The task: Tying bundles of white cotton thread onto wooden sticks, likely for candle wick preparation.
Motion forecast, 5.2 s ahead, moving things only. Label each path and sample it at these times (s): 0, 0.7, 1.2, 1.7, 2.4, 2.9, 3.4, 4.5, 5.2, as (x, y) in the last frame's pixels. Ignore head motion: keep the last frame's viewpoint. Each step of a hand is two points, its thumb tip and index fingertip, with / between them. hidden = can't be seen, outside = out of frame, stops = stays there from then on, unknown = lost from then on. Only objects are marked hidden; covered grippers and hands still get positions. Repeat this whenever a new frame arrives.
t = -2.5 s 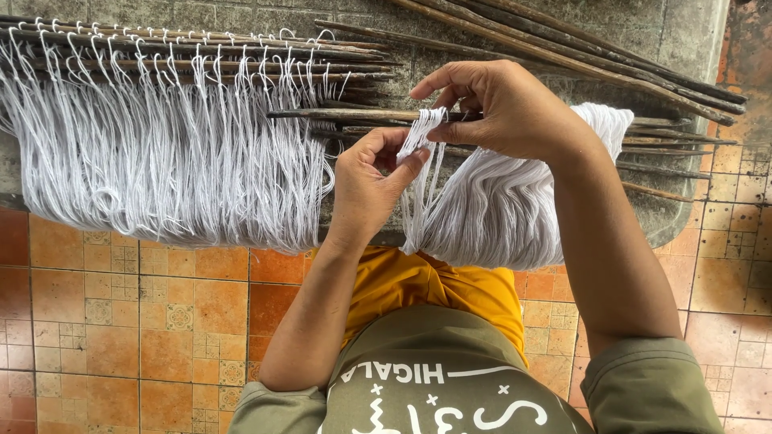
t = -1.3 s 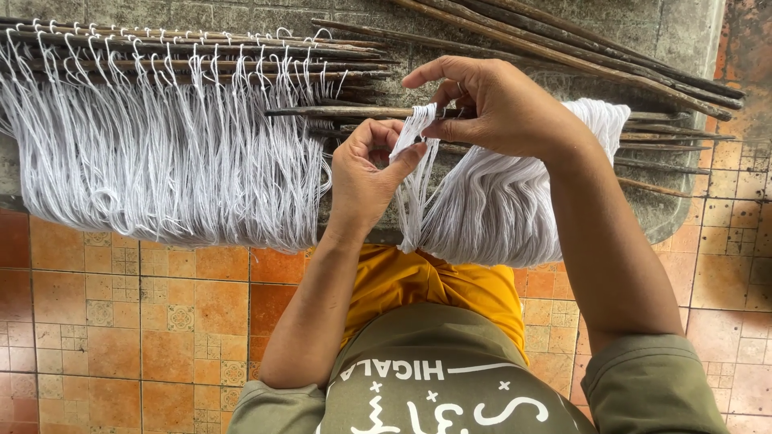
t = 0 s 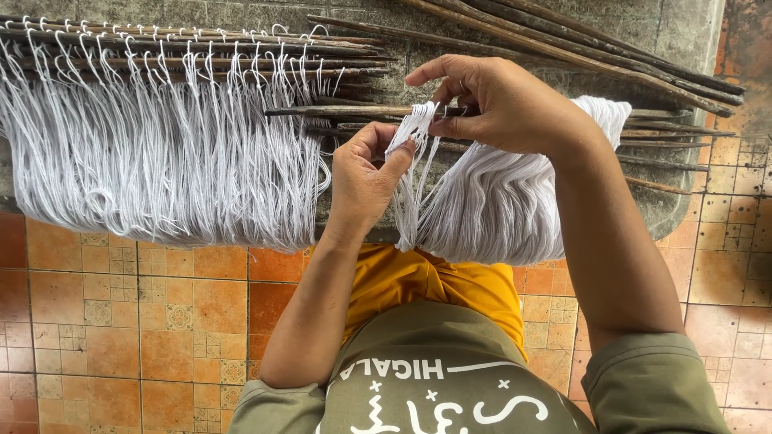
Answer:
wooden stick draped with a thick bundle of white thread: (504, 190) (503, 190) (508, 191) (517, 195) (655, 334) (733, 361) (735, 309) (673, 272) (650, 269)
long thin wooden stick: (446, 41) (446, 41) (446, 41) (446, 41) (446, 41) (446, 41) (493, 67) (204, 172) (221, 159)
small bundle of white thread: (410, 166) (411, 166) (412, 166) (406, 172) (442, 222) (587, 317) (527, 278) (529, 215) (520, 224)
left hand: (413, 142)/(412, 144) (422, 142)/(402, 144) (432, 149)/(415, 106) (347, 110)/(382, 90) (398, 169)/(467, 95) (582, 269)/(616, 280) (518, 73)/(532, 57) (136, 181)/(150, 174) (162, 170)/(186, 163)
right hand: (429, 135)/(407, 87) (430, 136)/(406, 87) (432, 133)/(411, 91) (496, 131)/(478, 108) (657, 339)/(613, 286) (706, 384)/(685, 305) (643, 336)/(603, 273) (652, 228)/(631, 182) (632, 228)/(608, 185)

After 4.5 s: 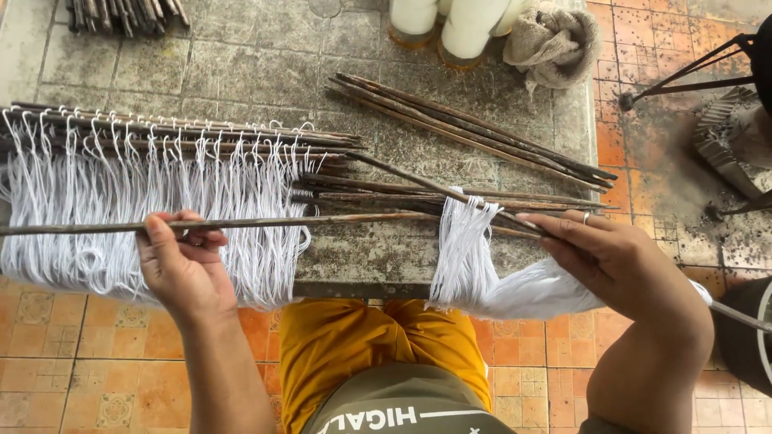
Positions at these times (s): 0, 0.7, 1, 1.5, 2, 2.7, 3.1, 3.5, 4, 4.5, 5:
wooden stick draped with a thick bundle of white thread: (567, 283) (553, 284) (552, 287) (549, 289) (547, 292) (486, 241) (488, 253) stops
long thin wooden stick: (199, 224) (218, 212) (231, 209) (243, 214) (410, 239) (314, 184) (377, 219) (415, 182) (405, 176) (410, 172) (414, 168)
small bundle of white thread: (464, 247) (460, 256) (462, 261) (461, 263) (444, 264) (301, 238) (388, 242) (415, 226) (414, 242) (413, 236) (409, 228)
left hand: (151, 222)/(162, 217) (180, 210)/(199, 206) (216, 209)/(233, 206) (215, 214)/(232, 208) (381, 247)/(385, 239) (254, 208)/(257, 199) (378, 217)/(375, 206) (429, 235)/(427, 218) (417, 222)/(418, 215) (421, 222)/(411, 205) (419, 218)/(416, 211)
right hand: (547, 252)/(527, 219) (536, 253)/(515, 223) (528, 252)/(506, 223) (523, 251)/(502, 222) (483, 245)/(454, 208) (452, 163)/(446, 149) (409, 241)/(415, 187) (433, 203)/(424, 185) (430, 208)/(422, 185) (426, 200)/(423, 177) (422, 206)/(418, 172)

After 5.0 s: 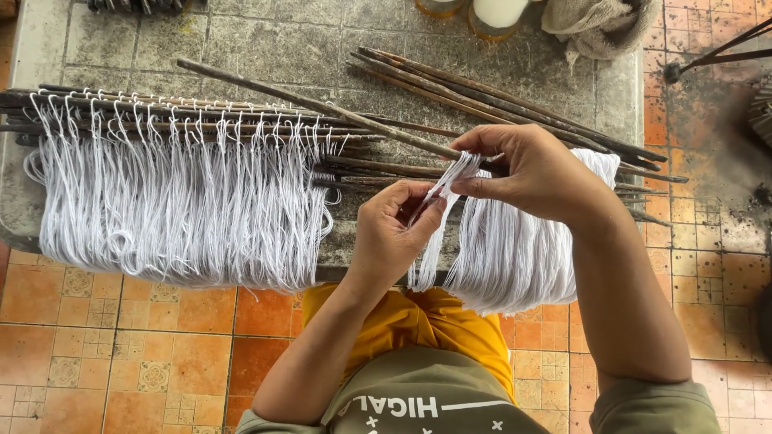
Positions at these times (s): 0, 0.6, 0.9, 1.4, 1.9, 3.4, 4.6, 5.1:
wooden stick draped with a thick bundle of white thread: (519, 241) (519, 241) (519, 241) (519, 241) (519, 241) (519, 241) (543, 218) (558, 311)
long thin wooden stick: (440, 149) (441, 154) (441, 153) (436, 151) (439, 153) (463, 166) hidden hidden
small bundle of white thread: (434, 215) (439, 217) (436, 219) (435, 207) (434, 206) (430, 210) (477, 124) outside
left hand: (445, 204)/(442, 196) (449, 200)/(443, 194) (438, 198)/(439, 196) (455, 203)/(452, 200) (453, 207)/(450, 199) (439, 209)/(426, 192) (352, 39)/(293, 46) (453, 165)/(450, 159)
right hand: (450, 191)/(445, 154) (453, 189)/(449, 160) (454, 187)/(455, 160) (452, 189)/(451, 159) (453, 189)/(450, 158) (461, 196)/(454, 169) (643, 189)/(651, 174) unknown

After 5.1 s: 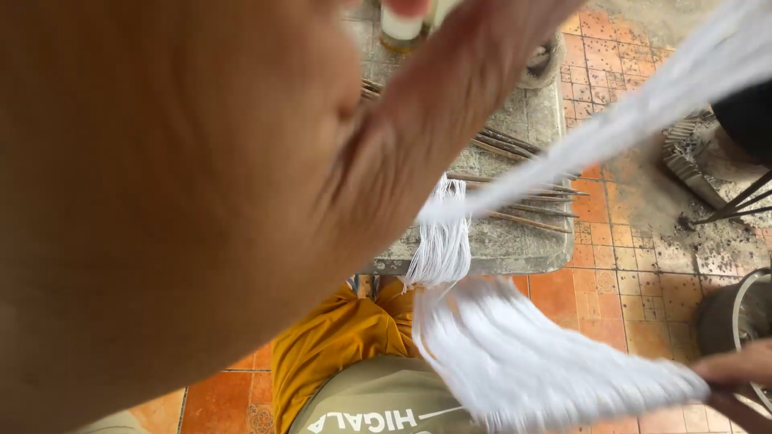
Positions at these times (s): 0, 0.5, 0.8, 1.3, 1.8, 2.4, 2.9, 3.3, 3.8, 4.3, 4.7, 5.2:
wooden stick draped with a thick bundle of white thread: (509, 301) (527, 381) (516, 292) (448, 203) (456, 219) (450, 213) (449, 214) (448, 215) (446, 214) (439, 214) stops
small bundle of white thread: (615, 127) (438, 232) (440, 215) hidden hidden hidden hidden hidden hidden hidden hidden hidden
left hand: (396, 116)/(393, 108) (411, 188)/(432, 179) (406, 262)/(431, 194) (363, 152)/(387, 158) (407, 184)/(405, 180) (398, 186)/(396, 177) (380, 178)/(382, 180) (385, 181)/(386, 182) (388, 213)/(408, 225) (380, 196)/(371, 181) (387, 192)/(385, 189) (368, 187)/(369, 184)

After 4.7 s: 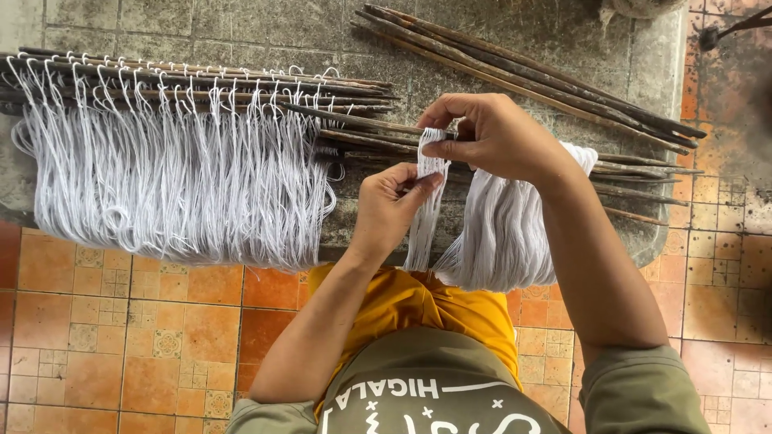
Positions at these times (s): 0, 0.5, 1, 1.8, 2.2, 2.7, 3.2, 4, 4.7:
left hand: (439, 178)/(436, 172) (415, 171)/(416, 165) (411, 170)/(409, 164) (417, 166)/(409, 166) (419, 164)/(415, 151) (421, 168)/(414, 168) (429, 167)/(428, 171) (427, 164)/(417, 152) (428, 165)/(424, 172)
right hand: (425, 154)/(427, 130) (421, 152)/(416, 128) (417, 151)/(413, 125) (426, 154)/(417, 127) (430, 155)/(421, 127) (436, 157)/(424, 127) (435, 159)/(422, 130) (437, 158)/(425, 125) (446, 159)/(431, 124)

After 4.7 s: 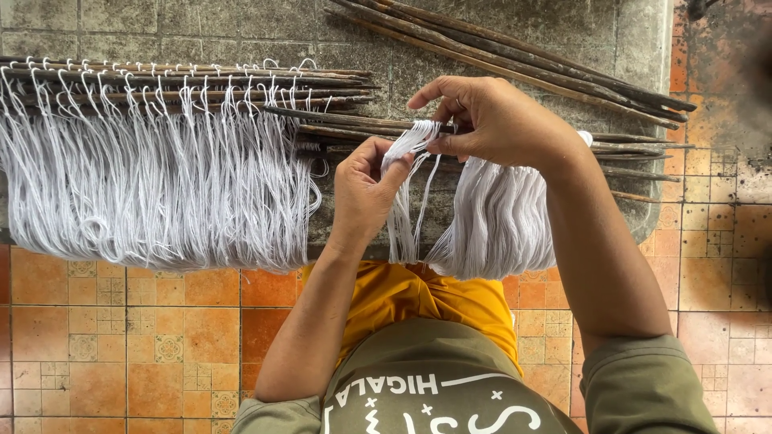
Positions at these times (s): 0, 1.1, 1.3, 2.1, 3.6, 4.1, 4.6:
left hand: (412, 156)/(407, 163) (414, 161)/(413, 156) (431, 168)/(426, 147) (438, 176)/(429, 146) (410, 161)/(392, 160) (415, 165)/(410, 167) (419, 164)/(418, 169)
right hand: (429, 149)/(412, 113) (435, 153)/(419, 118) (439, 155)/(424, 116) (429, 151)/(427, 121) (413, 147)/(404, 117) (420, 151)/(409, 117) (421, 148)/(410, 121)

